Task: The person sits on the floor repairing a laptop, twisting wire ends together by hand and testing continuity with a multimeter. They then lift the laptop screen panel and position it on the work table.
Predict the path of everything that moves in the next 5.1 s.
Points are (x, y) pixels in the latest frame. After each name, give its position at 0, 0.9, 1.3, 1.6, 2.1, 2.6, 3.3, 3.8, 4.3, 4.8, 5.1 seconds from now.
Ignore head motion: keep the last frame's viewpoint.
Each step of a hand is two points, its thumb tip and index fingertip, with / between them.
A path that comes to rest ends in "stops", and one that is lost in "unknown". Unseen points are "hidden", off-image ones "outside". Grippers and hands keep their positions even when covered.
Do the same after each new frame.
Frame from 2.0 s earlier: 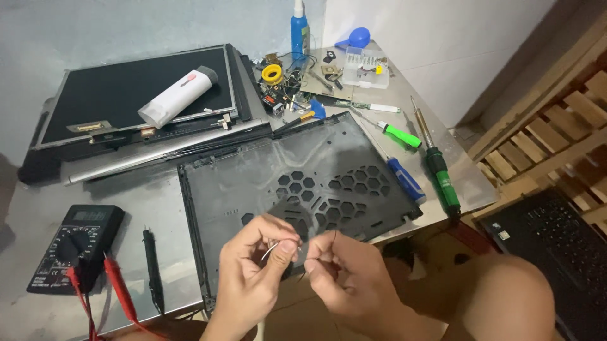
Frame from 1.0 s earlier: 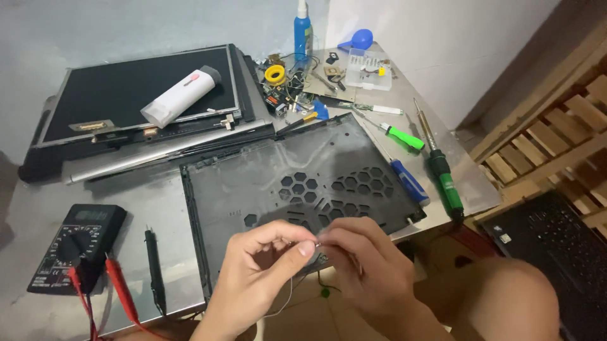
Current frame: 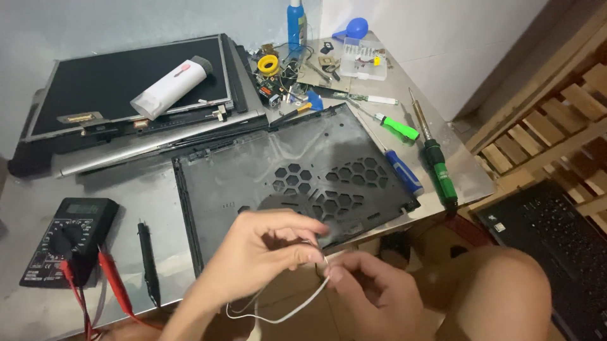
thin white and grey wires: (294, 311) (280, 284) (288, 297) (290, 303) (300, 305) (307, 306) (308, 309) (299, 311) (286, 290) (287, 295) (290, 295)
left hand: (316, 255)/(324, 235) (302, 232)/(312, 218) (291, 238)/(306, 227) (300, 246)/(306, 226) (304, 256)/(317, 234) (309, 255)/(323, 232) (325, 239)/(325, 240) (317, 232)/(317, 234) outside (331, 322)/(332, 334) (335, 322)/(335, 334)
right hand: (336, 277)/(329, 277) (335, 248)/(332, 242) (352, 270)/(349, 263) (356, 281)/(352, 276) (360, 293)/(356, 289) (361, 291)/(355, 290) (356, 299)/(352, 298) (358, 300)/(354, 299) (347, 271)/(337, 269) (352, 290)/(344, 285) (349, 287)/(341, 283)

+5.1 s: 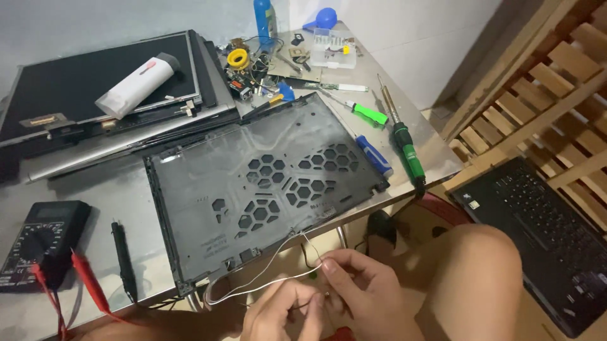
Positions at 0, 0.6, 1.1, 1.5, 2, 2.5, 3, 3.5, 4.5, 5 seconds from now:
left hand: (314, 304)/(314, 315) (319, 295)/(323, 293) (319, 295)/(322, 302) (316, 295)/(321, 299) (316, 295)/(319, 299) (317, 293)/(321, 302) (318, 294)/(322, 306) (319, 292)/(320, 303) (314, 293)/(318, 303) (310, 290)/(317, 305)
right hand: (327, 270)/(319, 266) (331, 284)/(315, 264) (336, 290)/(321, 276) (354, 288)/(329, 279) (334, 303)/(333, 287) (329, 307)/(326, 293) (332, 309)/(327, 296) (337, 316)/(331, 308) (325, 288)/(327, 286) (319, 310)/(320, 307)

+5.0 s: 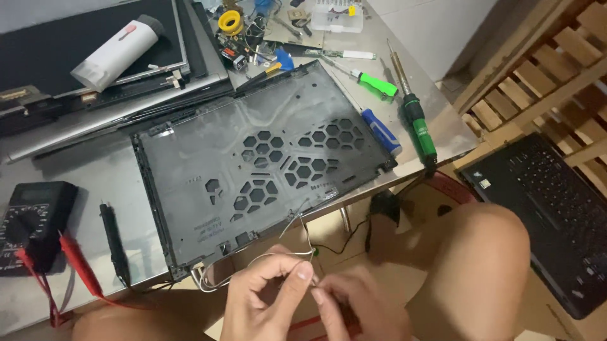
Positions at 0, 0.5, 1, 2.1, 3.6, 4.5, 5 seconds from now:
thin white and grey wires: (258, 259) (258, 262) (256, 259) (266, 272) (270, 267) (249, 265) (256, 269)
left hand: (309, 275)/(316, 290) (313, 281)/(316, 286) (310, 279)/(314, 280) (315, 307)/(311, 286) (333, 295)/(333, 284) (293, 287)/(291, 282) unknown
right hand: (319, 294)/(320, 291) (332, 278)/(328, 281) (330, 275)/(327, 279) (324, 304)/(309, 296) (348, 290)/(347, 281) (317, 288)/(322, 279) unknown

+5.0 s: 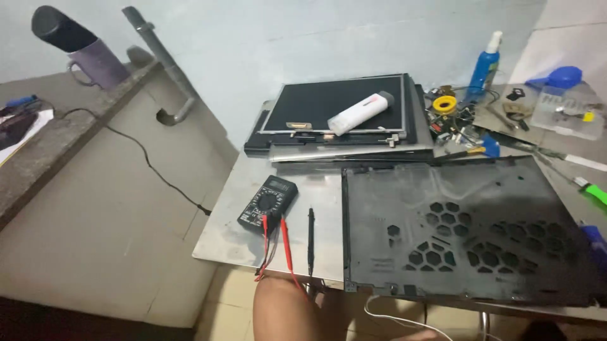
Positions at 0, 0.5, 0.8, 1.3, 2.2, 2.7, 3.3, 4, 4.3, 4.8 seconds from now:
thin white and grey wires: (385, 336) outside (394, 330) (391, 331) (396, 330) (394, 329) (399, 317) (391, 326) (395, 322) (399, 336)

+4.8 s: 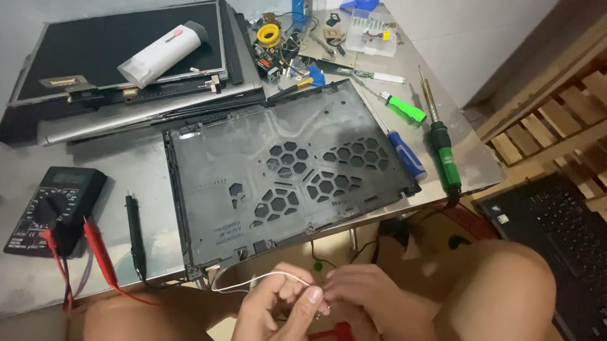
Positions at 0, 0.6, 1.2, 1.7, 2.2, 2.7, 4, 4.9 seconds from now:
thin white and grey wires: (270, 274) (268, 272) (269, 287) (267, 277) (268, 286) (265, 273) (263, 274) (267, 284)
left hand: (314, 294)/(315, 295) (316, 301)/(317, 298) (317, 306)/(309, 297) (311, 310)/(301, 291) (313, 320)/(296, 294) (302, 318)/(288, 291) (297, 334)/(291, 295) outside
right hand: (331, 303)/(328, 297) (331, 305)/(329, 303) (331, 301)/(327, 300) (340, 313)/(335, 294) (329, 315)/(331, 315) (330, 313)/(326, 302) (313, 329)/(311, 323) outside/(313, 340)

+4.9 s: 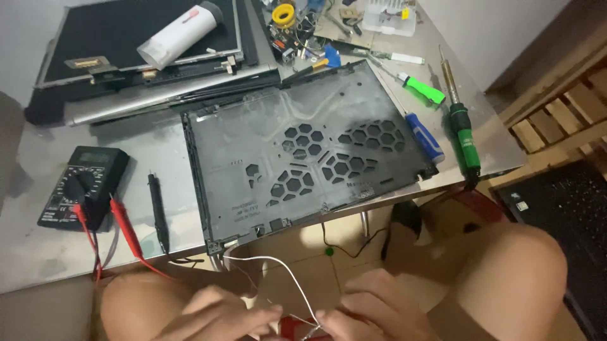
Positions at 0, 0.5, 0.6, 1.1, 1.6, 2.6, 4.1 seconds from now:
thin white and grey wires: (281, 263) (311, 293) (314, 279) (313, 250) (291, 197) (278, 174) (306, 191)
left hand: (274, 336)/(281, 318) (319, 273)/(319, 266) (318, 253)/(324, 248) (320, 213)/(324, 229) (263, 197)/(256, 170) (246, 221)/(248, 215) (259, 252)/(247, 234)
right hand: (311, 324)/(326, 317) (331, 274)/(329, 267) (333, 269)/(328, 259) (344, 263)/(348, 259) (335, 178)/(332, 176) (256, 246)/(253, 195) (261, 244)/(251, 215)

